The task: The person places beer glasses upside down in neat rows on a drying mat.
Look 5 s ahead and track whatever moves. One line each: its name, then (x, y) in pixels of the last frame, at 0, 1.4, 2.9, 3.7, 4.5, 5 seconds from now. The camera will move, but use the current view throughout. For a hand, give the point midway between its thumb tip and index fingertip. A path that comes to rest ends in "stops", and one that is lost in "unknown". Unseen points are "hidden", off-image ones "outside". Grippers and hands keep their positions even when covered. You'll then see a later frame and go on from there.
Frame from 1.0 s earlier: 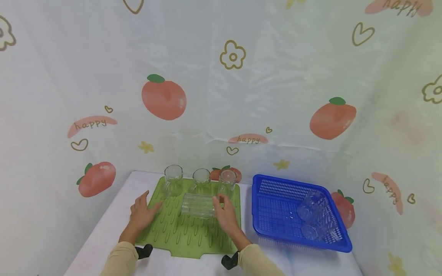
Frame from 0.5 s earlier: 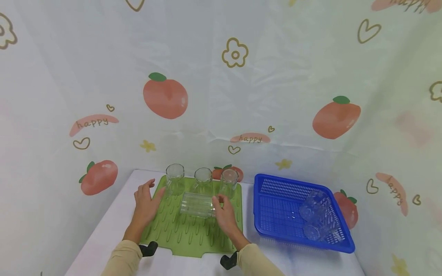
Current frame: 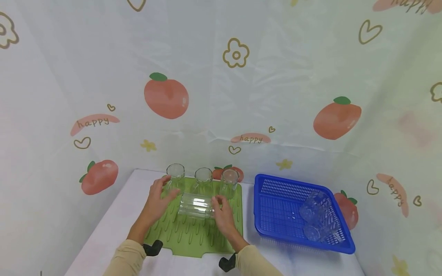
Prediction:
clear glass beer mug: (197, 206) (196, 207) (180, 205) (171, 204) stops
left hand: (171, 184) (193, 203) (180, 197) (174, 197) stops
right hand: (211, 199) (208, 198) (210, 201) (213, 200) (231, 197) (234, 197)

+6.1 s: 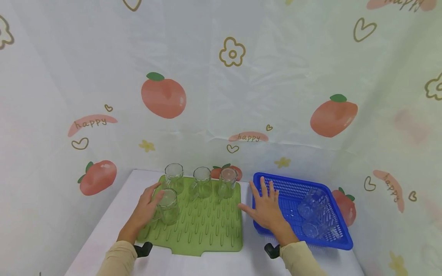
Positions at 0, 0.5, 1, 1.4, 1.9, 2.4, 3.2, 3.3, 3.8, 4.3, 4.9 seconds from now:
left hand: (158, 188) (149, 193) (147, 200) unknown
right hand: (244, 194) (252, 194) (262, 194) (268, 193) (278, 193) (284, 193) (295, 192) (296, 192) (301, 192) (302, 196) (309, 204)

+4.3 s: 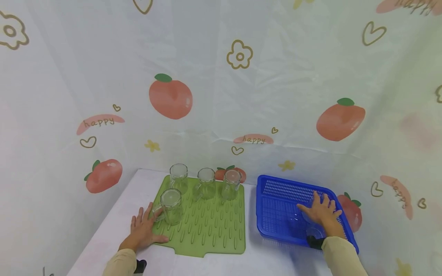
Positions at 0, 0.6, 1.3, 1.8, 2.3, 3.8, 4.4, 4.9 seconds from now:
clear glass beer mug: (318, 231) (318, 231) (320, 227) (317, 224) (316, 219) (287, 194) (270, 191) (257, 193)
right hand: (307, 200) (314, 208) (319, 217) (321, 215) (320, 211) (295, 192) (282, 186) (271, 185)

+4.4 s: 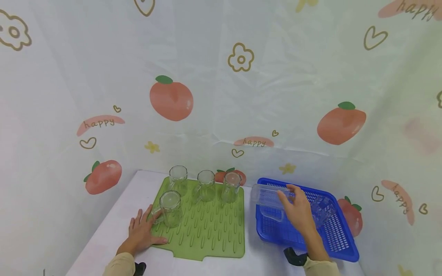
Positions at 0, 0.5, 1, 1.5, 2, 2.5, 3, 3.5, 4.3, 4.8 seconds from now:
clear glass beer mug: (271, 197) (257, 196) (243, 198) (230, 199) (220, 197) (213, 196) (210, 197) (208, 196) (204, 197) (201, 199)
left hand: (161, 228) (162, 228) (161, 228) (161, 228) (161, 228) (161, 227) (153, 218) (148, 199) (177, 188) (191, 189)
right hand: (282, 189) (271, 188) (256, 189) (245, 191) (234, 190) (227, 188) (224, 189) (221, 190) (217, 191) (216, 193)

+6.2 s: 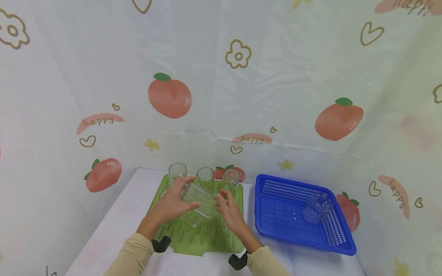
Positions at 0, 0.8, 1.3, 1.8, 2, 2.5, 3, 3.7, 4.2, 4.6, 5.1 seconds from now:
left hand: (195, 192) (202, 193) (207, 198) (209, 201) (208, 201) (207, 201) (209, 201) (202, 191) (180, 184) (169, 191) (162, 202)
right hand: (216, 194) (224, 192) (228, 193) (233, 192) (235, 192) (237, 192) (238, 193) (246, 190) (257, 189) (268, 190) (279, 188)

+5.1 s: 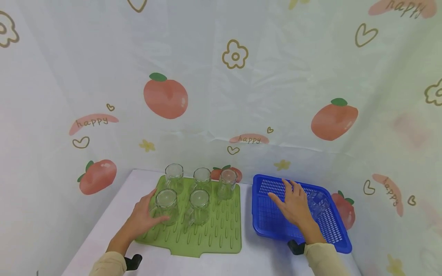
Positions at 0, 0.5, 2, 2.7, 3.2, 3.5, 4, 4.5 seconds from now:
clear glass beer mug: (316, 205) (316, 205) (316, 205) (316, 205) (311, 209) (311, 210) (307, 210) (295, 204)
left hand: (158, 204) (157, 211) (157, 221) stops
right hand: (276, 188) (285, 187) (303, 186) (309, 194) (311, 198) (310, 198) (305, 198) (297, 190)

